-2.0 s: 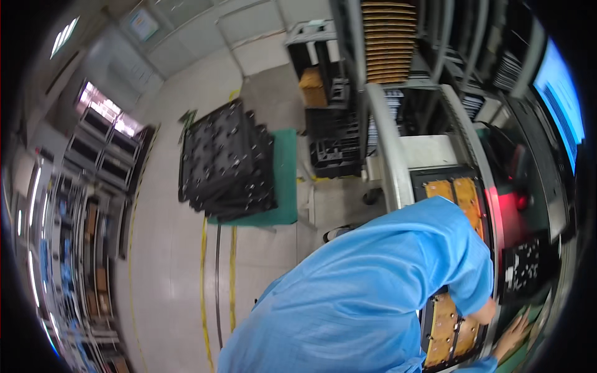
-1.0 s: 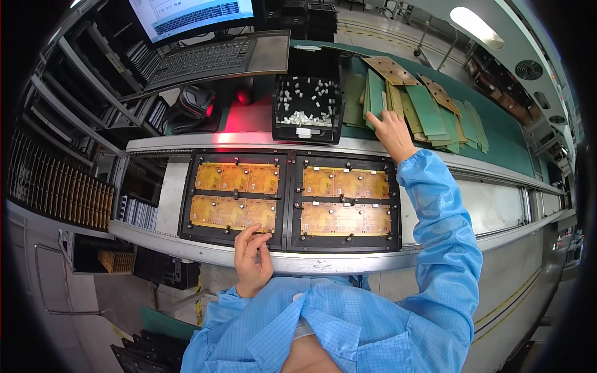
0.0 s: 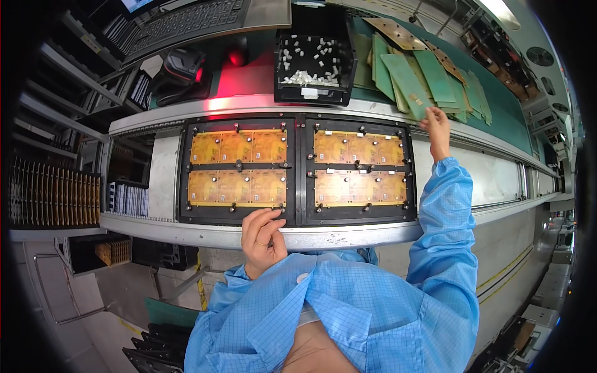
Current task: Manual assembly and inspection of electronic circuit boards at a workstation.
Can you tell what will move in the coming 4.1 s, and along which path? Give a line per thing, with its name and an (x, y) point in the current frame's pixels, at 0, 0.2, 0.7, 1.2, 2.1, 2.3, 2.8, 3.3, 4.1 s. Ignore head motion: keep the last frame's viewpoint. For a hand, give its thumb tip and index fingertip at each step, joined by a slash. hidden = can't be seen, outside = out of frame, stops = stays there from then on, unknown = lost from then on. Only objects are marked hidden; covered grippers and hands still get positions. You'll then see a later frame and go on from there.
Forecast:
wide green plate with tape patches: (408, 86) (407, 82) (391, 78) (391, 78) hidden hidden hidden hidden hidden
wide plain green plate: (435, 76) (435, 76) (430, 75) (427, 75) (390, 77) (390, 77) (390, 77) (390, 77) hidden
pale green plate: hidden hidden hidden hidden (430, 81) (434, 82) (384, 73) stops
left hand: (273, 227)/(282, 222) (273, 227)/(281, 221) (268, 228)/(276, 223) (269, 226)/(277, 223) (268, 228)/(273, 224) stops
right hand: (427, 108)/(428, 107) (412, 108)/(420, 109) (432, 95)/(442, 87) (428, 99)/(444, 88) (426, 96)/(439, 89) (433, 95)/(442, 90) (417, 95)/(432, 84) (431, 102)/(439, 91) (409, 161)/(413, 141)

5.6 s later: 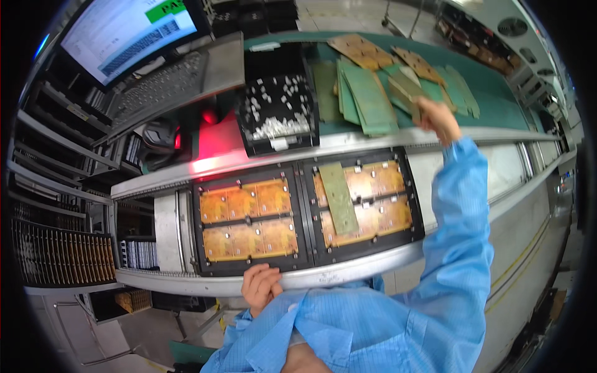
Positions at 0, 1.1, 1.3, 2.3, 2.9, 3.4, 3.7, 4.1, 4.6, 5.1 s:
black carrier tray with orange circuit boards: (362, 200) (362, 200) (362, 200) (393, 198) (443, 179) stops
narrow beige strip: (407, 97) (387, 187) (384, 187) (459, 175) stops
left hand: (275, 278)/(279, 276) (274, 285)/(276, 281) (273, 283)/(276, 281) (266, 281)/(270, 277) (254, 275)/(256, 265) (210, 250)/(203, 245) (248, 131)/(246, 120) (249, 133)/(251, 127) (238, 125)/(240, 122) (238, 155)/(239, 151)
right hand: (416, 101)/(414, 112) (389, 216)/(395, 202) (390, 217)/(394, 204) (443, 205)/(443, 193) (477, 191)/(476, 181) (431, 133)/(428, 120) (260, 125)/(261, 122) (259, 130)/(259, 126) (247, 124)/(247, 121) (246, 157)/(245, 154)

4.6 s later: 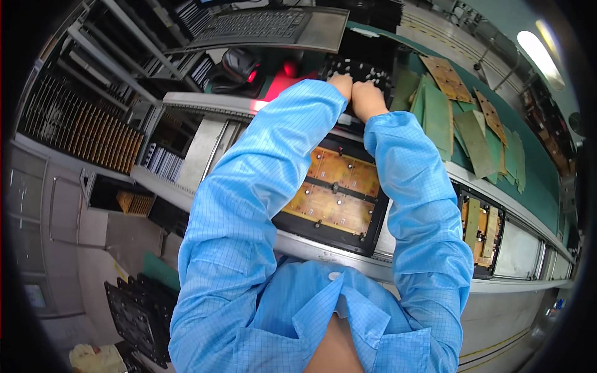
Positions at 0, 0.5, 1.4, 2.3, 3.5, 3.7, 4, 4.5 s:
small white connector: hidden hidden (314, 162) (362, 96) (311, 148) hidden hidden hidden
small white connector: hidden hidden (380, 180) (374, 167) (372, 172) stops
small white connector: hidden hidden (348, 195) (348, 195) (355, 190) (361, 178) (360, 164) (354, 158)
left hand: (348, 93)/(349, 92) (348, 122)/(350, 118) (322, 157)/(327, 162) (358, 95)/(359, 90) (311, 142)/(314, 140) (310, 144)/(314, 143) (312, 146)/(315, 144) (317, 148)/(322, 145)
right hand: (362, 98)/(360, 95) (362, 129)/(362, 126) (383, 179)/(378, 172) (378, 171)/(374, 161) (358, 194)/(356, 189) (370, 183)/(366, 179) (367, 168)/(362, 162) (361, 160)/(359, 154)

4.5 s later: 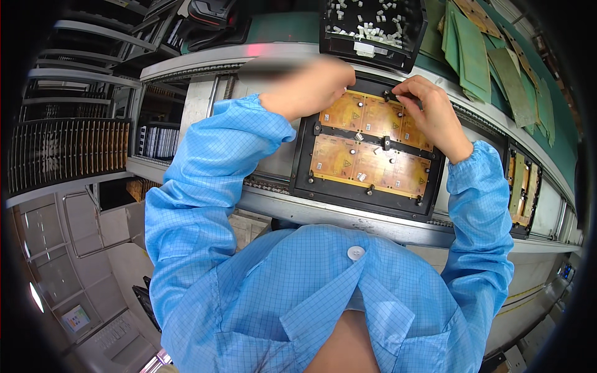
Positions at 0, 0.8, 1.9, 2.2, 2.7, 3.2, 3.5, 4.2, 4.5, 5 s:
small white connector: (358, 136) (358, 136) (358, 136) (360, 138) (354, 134) (348, 130) (344, 127) (348, 142) (350, 142) hidden
small white connector: (378, 150) (378, 150) (378, 150) (378, 150) (378, 150) (378, 150) (373, 152) (432, 143) (437, 139) (430, 149)
left hand: (342, 87)/(347, 81) (342, 89)/(350, 84) (358, 128)/(365, 121) (360, 135)/(365, 127) (354, 116)/(357, 107) (338, 114)/(339, 110) (341, 125)/(345, 118) (342, 142)/(343, 136) (341, 142)/(344, 137) (328, 161)/(347, 140)
right hand: (404, 98)/(399, 90) (405, 96)/(400, 88) (389, 98)/(388, 91) (389, 97)/(387, 91) (390, 97)/(387, 91) (400, 127)/(394, 116) (388, 157)/(383, 148) (437, 146)/(436, 140) (441, 146)/(438, 139) (437, 152)/(433, 146)

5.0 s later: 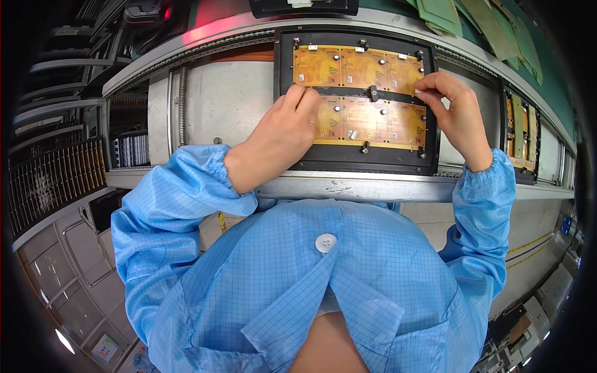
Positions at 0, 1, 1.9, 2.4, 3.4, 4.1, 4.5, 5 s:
wide plain green plate: hidden hidden outside outside (476, 52) (360, 81) (344, 85) (470, 3)
pale green plate: (438, 11) (438, 11) outside (474, 6) (474, 6) (474, 6) (474, 6) hidden
small white connector: (417, 91) (407, 103) (406, 106) (406, 106) (406, 106) hidden hidden hidden
small white connector: (352, 134) (357, 123) (356, 97) (358, 96) hidden hidden hidden hidden
left hand: (300, 125)/(317, 97) (357, 131)/(358, 121) (357, 99)/(356, 92) (358, 98)/(357, 90) (361, 106)/(366, 92) (227, 147)/(226, 135) (234, 154)/(238, 148) (232, 155)/(236, 150)
right hand: (426, 95)/(420, 88) (422, 98)/(419, 86) (463, 6)/(480, 9) (407, 1)/outside (476, 105)/(485, 86) (353, 128)/(377, 103) (335, 129)/(357, 108) (457, 21)/(475, 17)

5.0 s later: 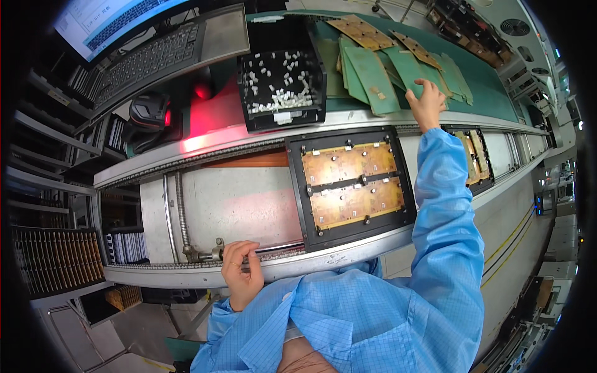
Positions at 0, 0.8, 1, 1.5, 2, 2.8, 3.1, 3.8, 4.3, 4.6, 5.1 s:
wide green plate with tape patches: (373, 80) (360, 168) (340, 190) (346, 176) (347, 173) (347, 176) (343, 189) (348, 183) stops
narrow tan strip: hidden (386, 79) (386, 79) (386, 79) (386, 79) (386, 79) (386, 79) (386, 79) (380, 77) (402, 142) (394, 165)
left hand: (252, 252)/(256, 247) (252, 254)/(256, 249) (258, 256)/(261, 250) (257, 256)/(262, 251) (261, 250)/(266, 246) (354, 230)/(357, 187) (355, 235)/(363, 196) (366, 174)/(354, 139) (327, 232)/(328, 198) (257, 252)/(248, 232) (275, 249)/(277, 224)
right hand: (401, 93)/(414, 82) (355, 207)/(375, 178) (342, 225)/(358, 198) (338, 207)/(358, 185) (338, 206)/(359, 183) (387, 209)/(382, 202) (383, 221)/(380, 217) (392, 139)/(397, 125) (382, 91)/(385, 88) (407, 166)/(410, 150) (405, 187)/(410, 172)

